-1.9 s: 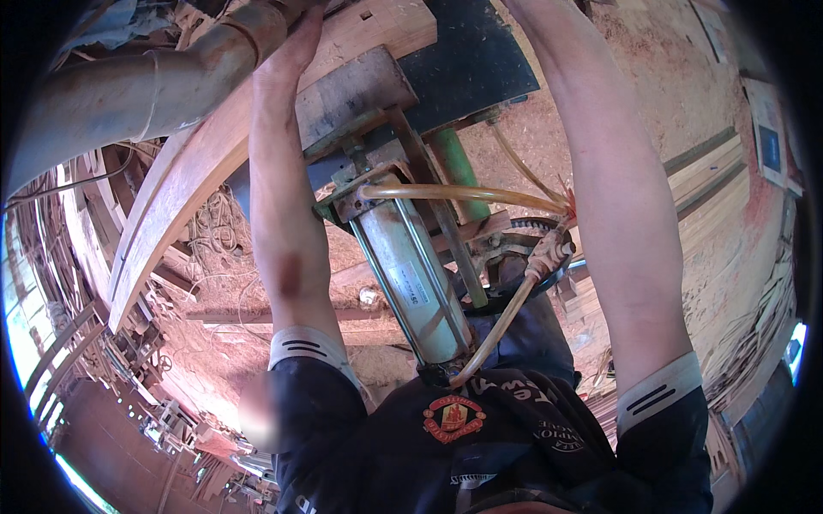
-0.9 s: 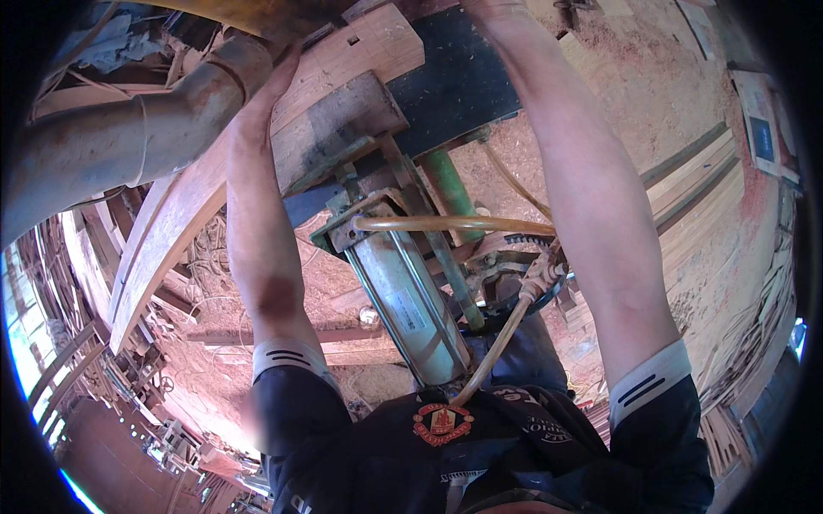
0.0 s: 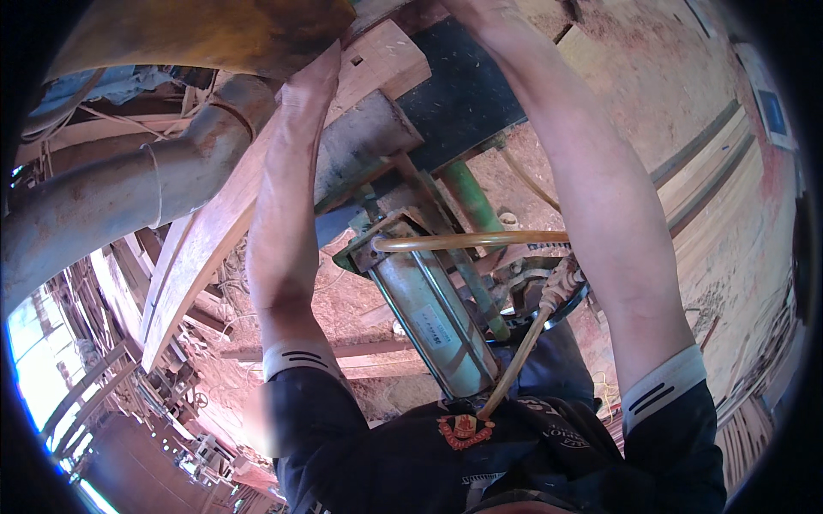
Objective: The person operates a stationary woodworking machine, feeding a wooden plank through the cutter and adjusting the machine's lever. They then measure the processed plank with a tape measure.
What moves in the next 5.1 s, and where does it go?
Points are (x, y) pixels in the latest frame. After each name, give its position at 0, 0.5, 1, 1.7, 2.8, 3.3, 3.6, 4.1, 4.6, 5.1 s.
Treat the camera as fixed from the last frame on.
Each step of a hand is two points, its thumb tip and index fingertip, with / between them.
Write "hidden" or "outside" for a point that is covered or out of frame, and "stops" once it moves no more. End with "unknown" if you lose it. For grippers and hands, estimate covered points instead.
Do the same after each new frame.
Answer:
left hand: (340, 26)/outside (340, 23)/outside (336, 26)/outside (332, 27)/outside (250, 72)/(274, 42) (256, 72)/(271, 46) (258, 74)/(272, 46) (287, 98)/(273, 84) (248, 163)/(236, 157) (245, 148)/(224, 139)
right hand: outside outside outside outside outside (389, 22)/(385, 13) (368, 27)/(367, 16) outside outside (394, 7)/outside

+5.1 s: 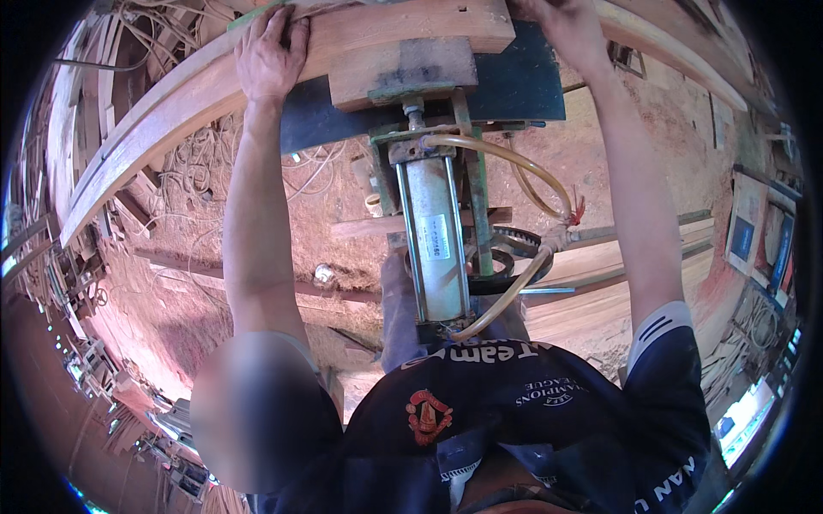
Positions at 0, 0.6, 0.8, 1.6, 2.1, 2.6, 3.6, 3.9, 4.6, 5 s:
black handwheel: (495, 261) (495, 261) (495, 261) (495, 261) (495, 261) (495, 261) (495, 261) (495, 261) (495, 261) (478, 262)
left hand: (305, 21)/(288, 5) (298, 23)/(283, 7) (298, 23)/(283, 8) (296, 25)/(283, 10) (292, 31)/(281, 15) (299, 37)/(284, 21) (482, 0)/(509, 19) (541, 3)/(559, 25) (334, 230)/(307, 214) (345, 260)/(338, 250)
right hand: outside outside outside outside outside outside/(554, 14) outside/(547, 34) outside/(564, 21) (632, 72)/(626, 106) (496, 292)/(507, 268)

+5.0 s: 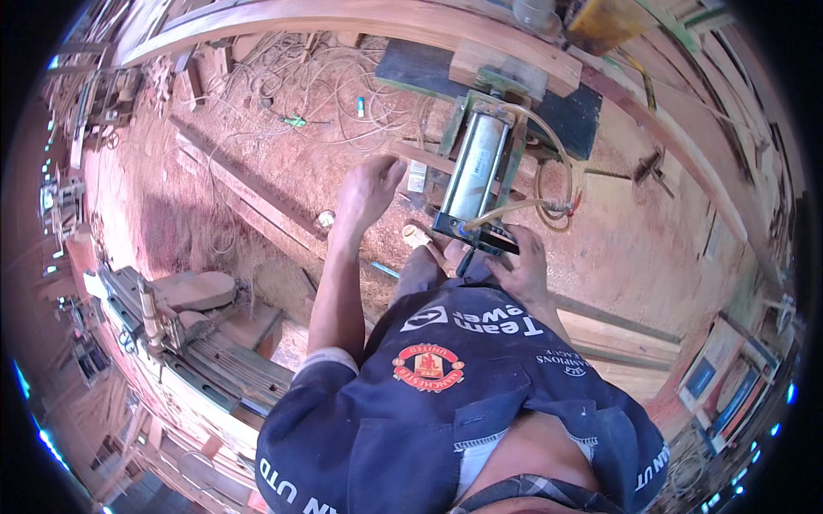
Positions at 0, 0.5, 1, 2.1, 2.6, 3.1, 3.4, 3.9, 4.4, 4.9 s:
black handwheel: (482, 236) (483, 237) (487, 252) (469, 224) (475, 227) (473, 227) (475, 226) (476, 226) (469, 223) (469, 223)
long wooden plank with mortise: (354, 15) (354, 15) (354, 15) (354, 15) (369, 4) (371, 9) (374, 8) (373, 11) (385, 14) (373, 7)
left hand: (402, 163)/(395, 159) outside outside (435, 228)/(439, 215) (449, 230)/(452, 223) (443, 228)/(448, 217) (444, 228)/(450, 221) (452, 229)/(454, 222) (435, 219)/(435, 198) (433, 215)/(427, 190)
right hand: (492, 253)/(508, 238) (485, 256)/(501, 248) (491, 277)/(506, 261) (474, 246)/(495, 245) (474, 244)/(496, 244) (474, 244)/(495, 244) (473, 244)/(496, 245) (474, 243)/(495, 243) (469, 243)/(492, 240) (470, 240)/(489, 238)

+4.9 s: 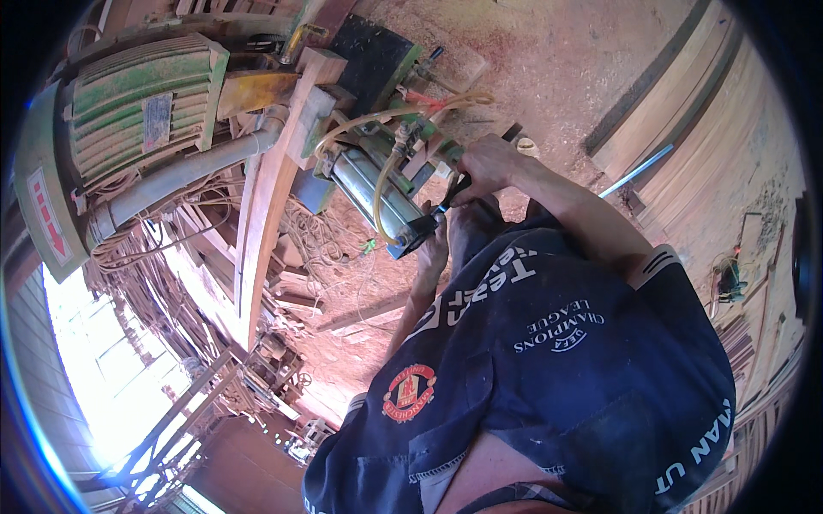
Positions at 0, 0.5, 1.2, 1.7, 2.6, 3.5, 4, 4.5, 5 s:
black handwheel: (455, 189) (457, 188) (456, 189) (458, 188) (454, 193) (473, 172) stops
left hand: (439, 216)/(426, 203) (442, 216)/(426, 203) (442, 217)/(425, 203) (441, 217)/(425, 203) (434, 219)/(424, 207) (456, 209)/(452, 193) (463, 207)/(458, 186) (458, 212)/(456, 194) (452, 224)/(449, 202)

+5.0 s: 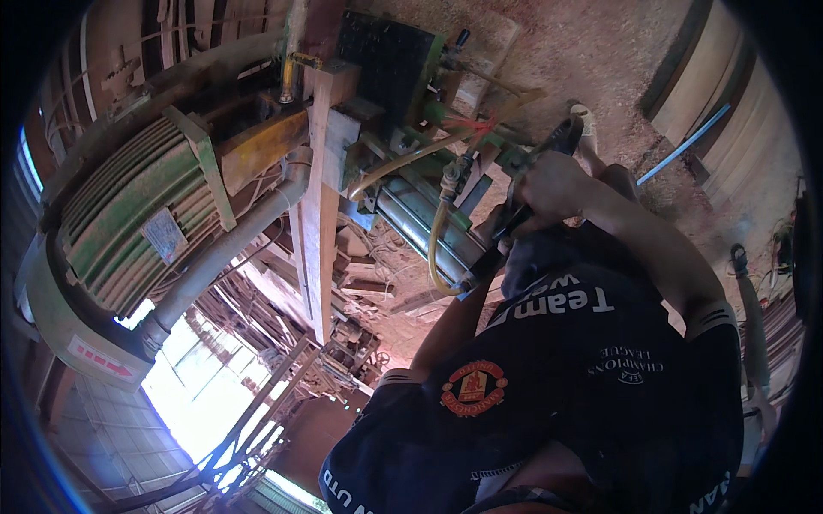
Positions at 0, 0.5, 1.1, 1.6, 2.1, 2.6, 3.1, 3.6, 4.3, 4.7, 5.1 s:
long wooden plank with mortise: (321, 212) (322, 208) (318, 213) (309, 228) (303, 228) (311, 226) (312, 218) (313, 215) (309, 218) (312, 229) (310, 231)
left hand: (515, 237)/(509, 207) (518, 236)/(510, 206) (517, 232)/(510, 201) (513, 216)/(505, 188) (505, 210)/(501, 179) (520, 222)/(516, 189) (532, 227)/(518, 200) (531, 228)/(520, 201) (525, 224)/(517, 199) (520, 217)/(507, 194) (520, 217)/(506, 194)
right hand: (520, 235)/(539, 201) (520, 237)/(540, 202) (521, 237)/(543, 200) (522, 231)/(531, 199) (533, 223)/(538, 187) (545, 212)/(552, 178) (544, 216)/(553, 181) (549, 211)/(556, 181) (546, 212)/(553, 177) (543, 211)/(552, 172) (532, 217)/(542, 190)

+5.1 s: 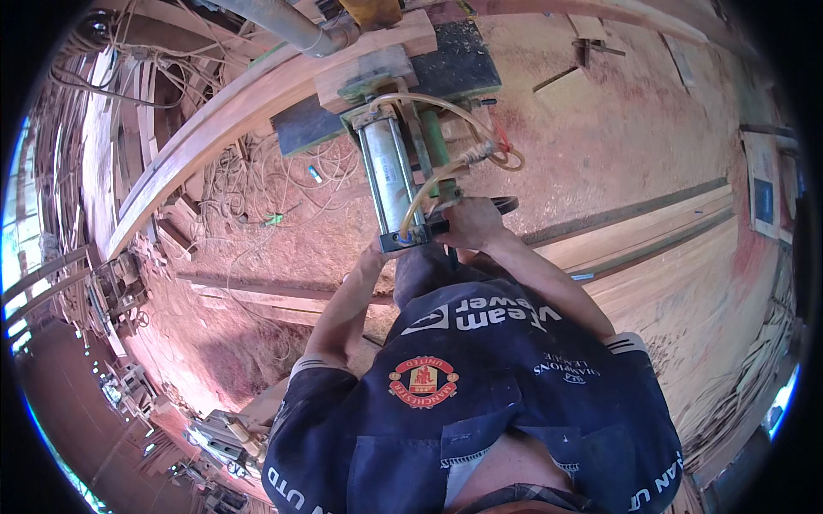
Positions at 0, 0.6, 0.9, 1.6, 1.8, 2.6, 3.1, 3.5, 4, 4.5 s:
long wooden plank with mortise: (247, 105) (252, 102) (252, 103) (259, 93) (257, 94) (257, 98) (256, 103) (254, 103) (254, 103) (248, 100)
left hand: (427, 234)/(424, 213) (433, 235)/(431, 210) (439, 232)/(438, 206) (445, 231)/(445, 201) (446, 231)/(447, 196) (444, 235)/(444, 191) (427, 240)/(425, 201) stops
right hand: (438, 240)/(455, 227) (445, 239)/(462, 222) (451, 241)/(466, 224) (449, 245)/(467, 225) (449, 243)/(464, 225) (450, 241)/(465, 223) (446, 240)/(464, 221) (443, 240)/(465, 222) (439, 240)/(455, 221) (454, 236)/(473, 220)

